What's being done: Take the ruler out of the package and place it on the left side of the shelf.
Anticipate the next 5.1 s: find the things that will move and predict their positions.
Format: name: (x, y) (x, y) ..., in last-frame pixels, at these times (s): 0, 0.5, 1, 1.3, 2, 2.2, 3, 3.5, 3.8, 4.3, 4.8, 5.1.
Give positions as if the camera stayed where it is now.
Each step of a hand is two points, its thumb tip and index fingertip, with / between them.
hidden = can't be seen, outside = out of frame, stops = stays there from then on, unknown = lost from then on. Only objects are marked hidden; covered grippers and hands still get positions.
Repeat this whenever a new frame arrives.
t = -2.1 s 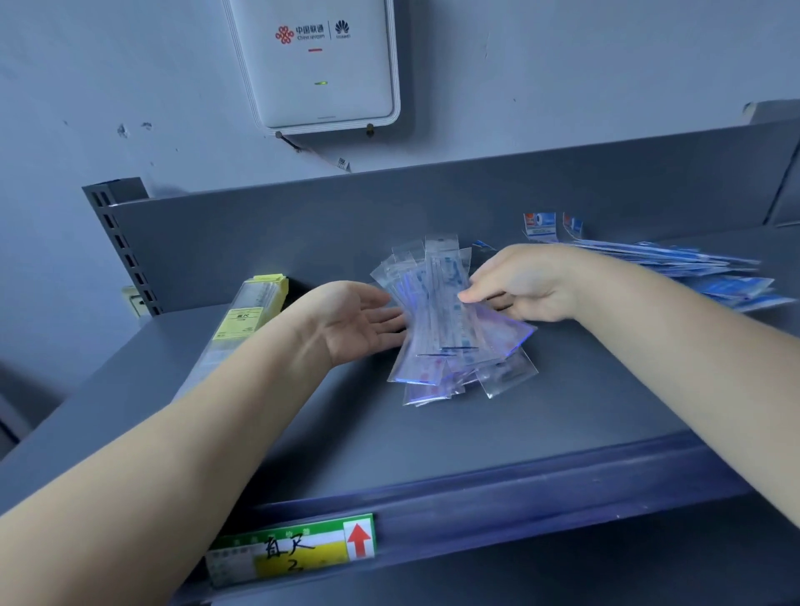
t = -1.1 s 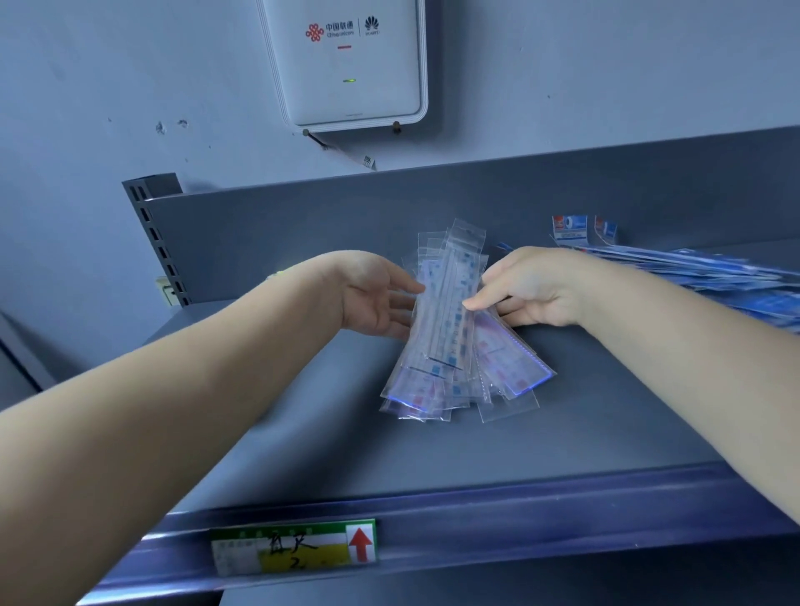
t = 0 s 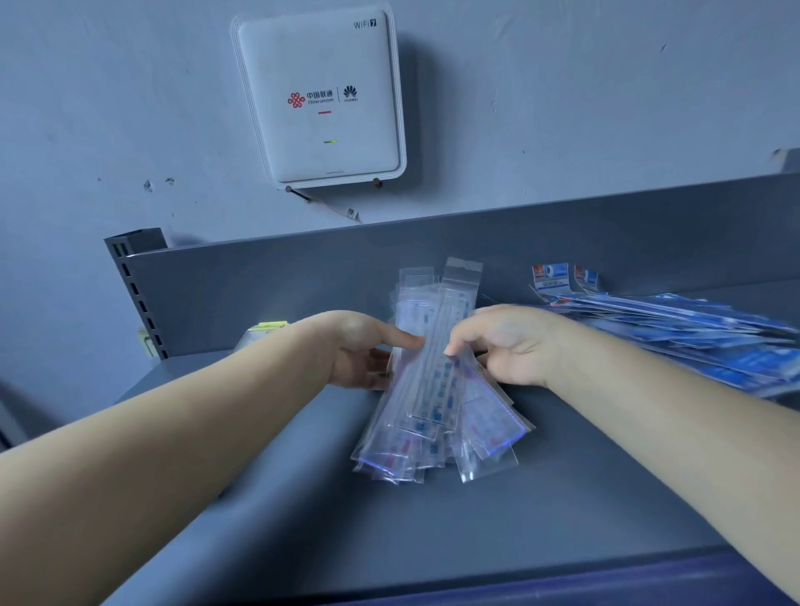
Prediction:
bundle of clear rulers in plastic sleeves: (431, 379) (417, 306) (414, 292) (417, 297) (418, 324) (405, 376) (421, 374) (403, 372) (401, 375) (410, 377) (418, 377) (424, 373)
left hand: (422, 352)/(420, 352) (412, 283)/(407, 249) (432, 272)/(421, 235) (428, 284)/(414, 251) (331, 289)/(261, 214) (377, 402)/(367, 308) (404, 399)/(383, 350) (413, 394)/(386, 350) (410, 397)/(379, 360) (413, 398)/(379, 362) (415, 393)/(385, 355) (410, 392)/(381, 355)
right hand: (451, 360)/(445, 346) (427, 291)/(414, 241) (396, 304)/(396, 228) (395, 339)/(411, 285) (431, 372)/(421, 303) (442, 400)/(417, 346) (434, 394)/(414, 301) (427, 402)/(398, 333) (416, 387)/(390, 331) (435, 386)/(407, 321) (461, 373)/(442, 305) (506, 336)/(479, 282)

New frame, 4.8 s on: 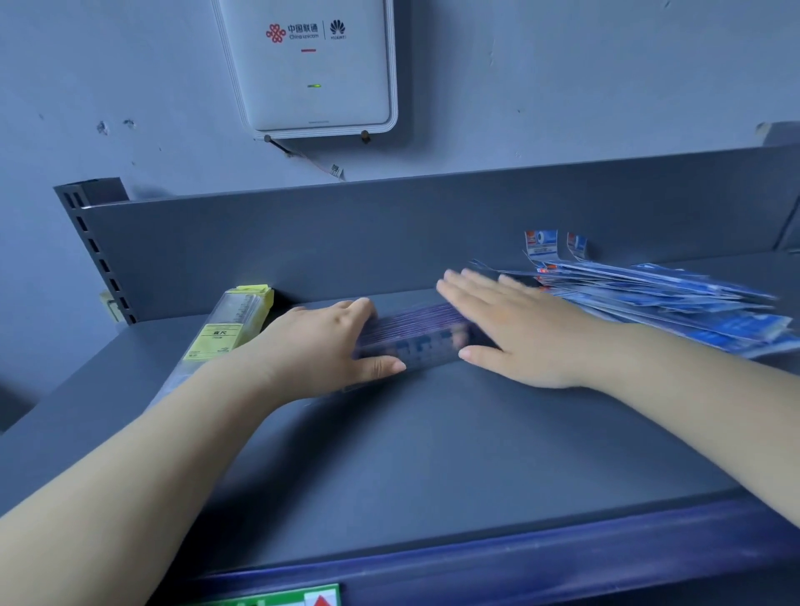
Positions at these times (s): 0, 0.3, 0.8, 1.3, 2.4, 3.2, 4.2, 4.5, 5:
single clear ruler in a sleeve: hidden hidden hidden (434, 287) (441, 233) (429, 348) hidden hidden hidden
left hand: (408, 357)/(375, 320) (403, 356)/(371, 320) (398, 358)/(374, 319) (396, 360)/(355, 335) (401, 360)/(377, 322) (403, 387)/(377, 318) (403, 365)/(388, 311) (413, 356)/(398, 308) (412, 364)/(390, 317)
right hand: (455, 337)/(436, 268) (501, 300)/(474, 245) (523, 283)/(526, 295) (513, 244)/(521, 242) (442, 228)/(448, 232) (472, 326)/(468, 325) (458, 357)/(421, 295) (467, 337)/(439, 258) (480, 332)/(446, 281)

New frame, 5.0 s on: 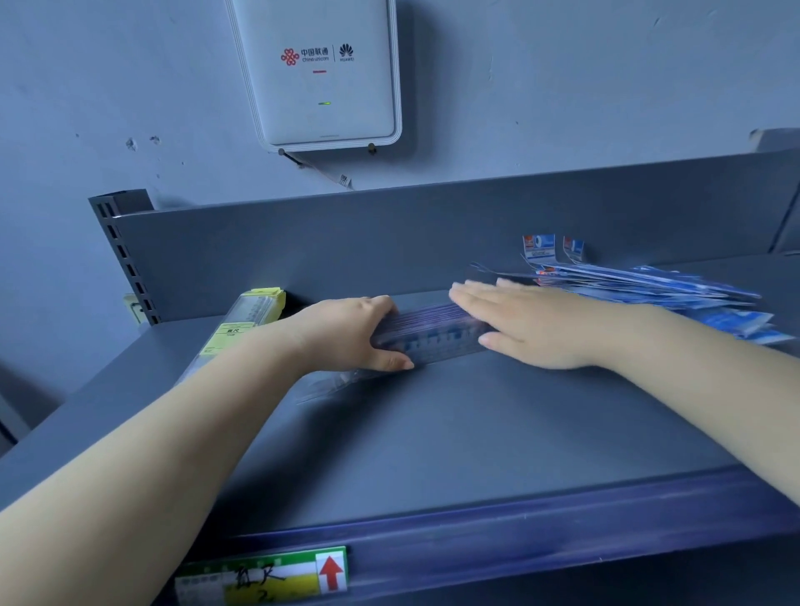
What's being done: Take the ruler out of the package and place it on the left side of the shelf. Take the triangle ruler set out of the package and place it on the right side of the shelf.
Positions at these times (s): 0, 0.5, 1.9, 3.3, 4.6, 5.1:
bundle of clear rulers in plastic sleeves: (419, 337) (423, 343) (414, 252) (398, 350) (516, 319) (516, 319)
left hand: (415, 359)/(395, 316) (415, 364)/(398, 318) (338, 146)/(263, 100) (386, 304)/(372, 350) (673, 277)/(638, 262) (622, 270)/(577, 281)
right hand: (478, 329)/(446, 282) (524, 371)/(526, 318) (402, 295)/(401, 274) (406, 321)/(409, 349) (754, 254)/(717, 238) (688, 259)/(658, 248)

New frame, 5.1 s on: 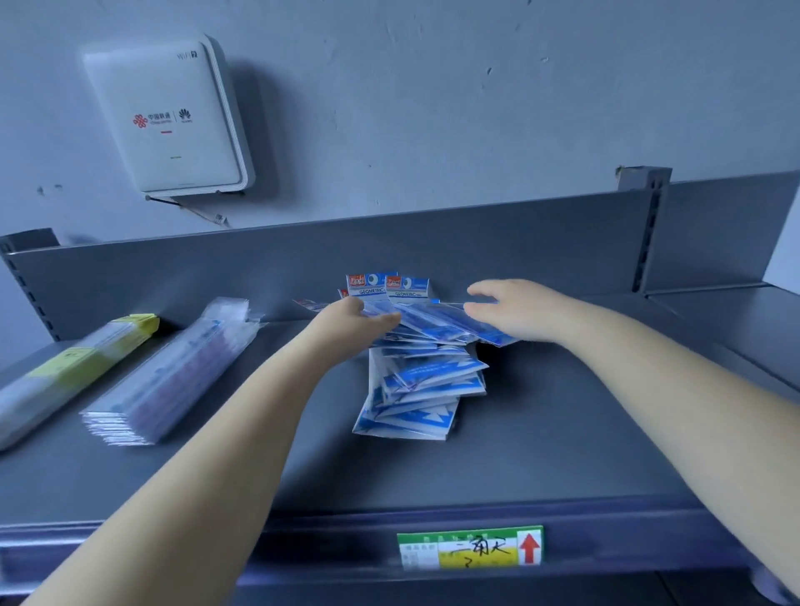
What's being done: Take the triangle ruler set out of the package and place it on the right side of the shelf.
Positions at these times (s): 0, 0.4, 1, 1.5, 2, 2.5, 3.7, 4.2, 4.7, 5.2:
larger bunch of blue triangle ruler packs: (431, 325) (439, 325) (426, 334) (427, 331) (424, 338) (437, 324) (604, 282) (612, 286) (594, 289) (605, 294)
left hand: (398, 314)/(376, 320) (404, 320)/(392, 291) (405, 304)/(388, 285) (352, 301)/(356, 321) (377, 310)/(384, 325) (406, 329)/(415, 318) (598, 238)/(572, 220) (525, 138)/(553, 160) (547, 195)/(553, 217) (602, 279)/(577, 237)
right hand: (466, 304)/(466, 290) (475, 313)/(473, 294) (444, 329)/(449, 327) (432, 328)/(442, 327) (456, 342)/(450, 342) (452, 328)/(449, 324) (595, 292)/(630, 221) (594, 297)/(633, 222) (579, 302)/(608, 234) (583, 315)/(607, 238)

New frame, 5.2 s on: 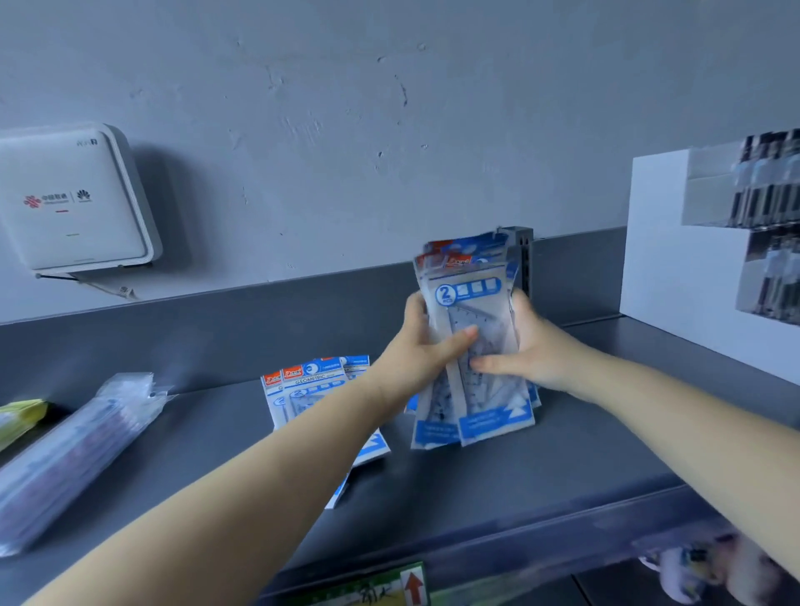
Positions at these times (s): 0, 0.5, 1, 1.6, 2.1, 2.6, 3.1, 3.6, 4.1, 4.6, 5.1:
larger bunch of blue triangle ruler packs: (472, 340) (484, 339) (473, 333) (449, 333) (437, 377) (392, 380) stops
smaller bunch of blue triangle ruler packs: (319, 406) (319, 406) (319, 406) (319, 406) (319, 406) (273, 463) (224, 471) (206, 480) (166, 458) (128, 426) (167, 409)
left hand: (470, 327)/(451, 293) (485, 333)/(452, 307) (465, 335)/(447, 304) (449, 369)/(420, 320) (433, 360)/(399, 386) (297, 378)/(282, 372) (286, 410)/(295, 405) (287, 417)/(294, 408) (277, 397)/(286, 367) (285, 377)/(275, 335) (269, 407)/(275, 385)
right hand: (461, 359)/(478, 291) (464, 382)/(482, 320) (460, 369)/(473, 312) (445, 386)/(458, 331) (438, 379)/(468, 387) (328, 388)/(340, 358) (329, 409)/(331, 397) (338, 404)/(323, 402) (322, 397)/(316, 388) (299, 382)/(313, 349) (321, 397)/(328, 365)

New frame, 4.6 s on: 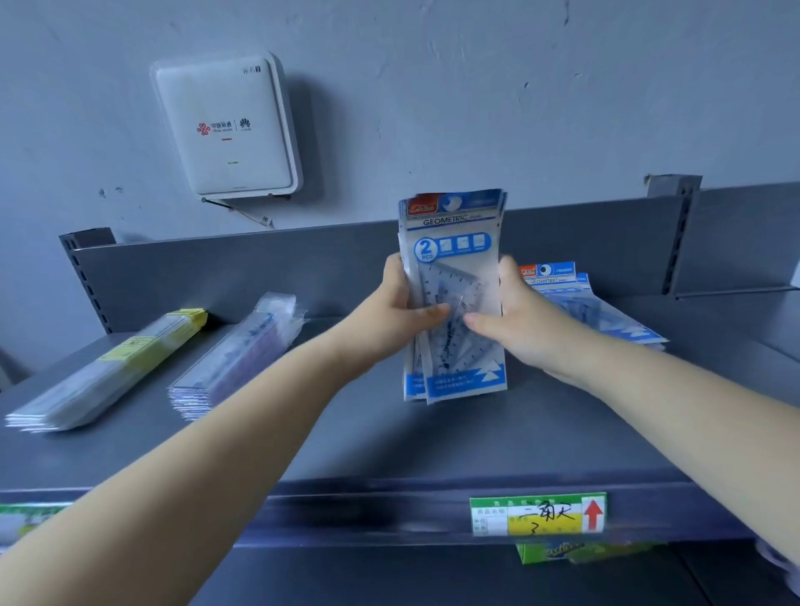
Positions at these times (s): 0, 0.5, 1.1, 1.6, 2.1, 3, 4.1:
larger bunch of blue triangle ruler packs: (581, 310) (581, 310) (581, 310) (581, 310) (581, 310) (501, 359) (466, 368)
smaller bunch of blue triangle ruler packs: (454, 296) (453, 293) (456, 298) (558, 219) (601, 299) (485, 312) (474, 312)
left hand: (444, 305)/(431, 265) (424, 332)/(427, 313) (429, 337)/(423, 351) (519, 244)/(523, 265) (556, 291)/(541, 308) (466, 306)/(478, 304) (481, 353)/(456, 323)
right hand: (458, 311)/(469, 282) (472, 329)/(475, 301) (478, 334)/(500, 324) (568, 259)/(561, 258) (601, 306)/(608, 318) (493, 313)/(467, 314) (488, 348)/(492, 316)

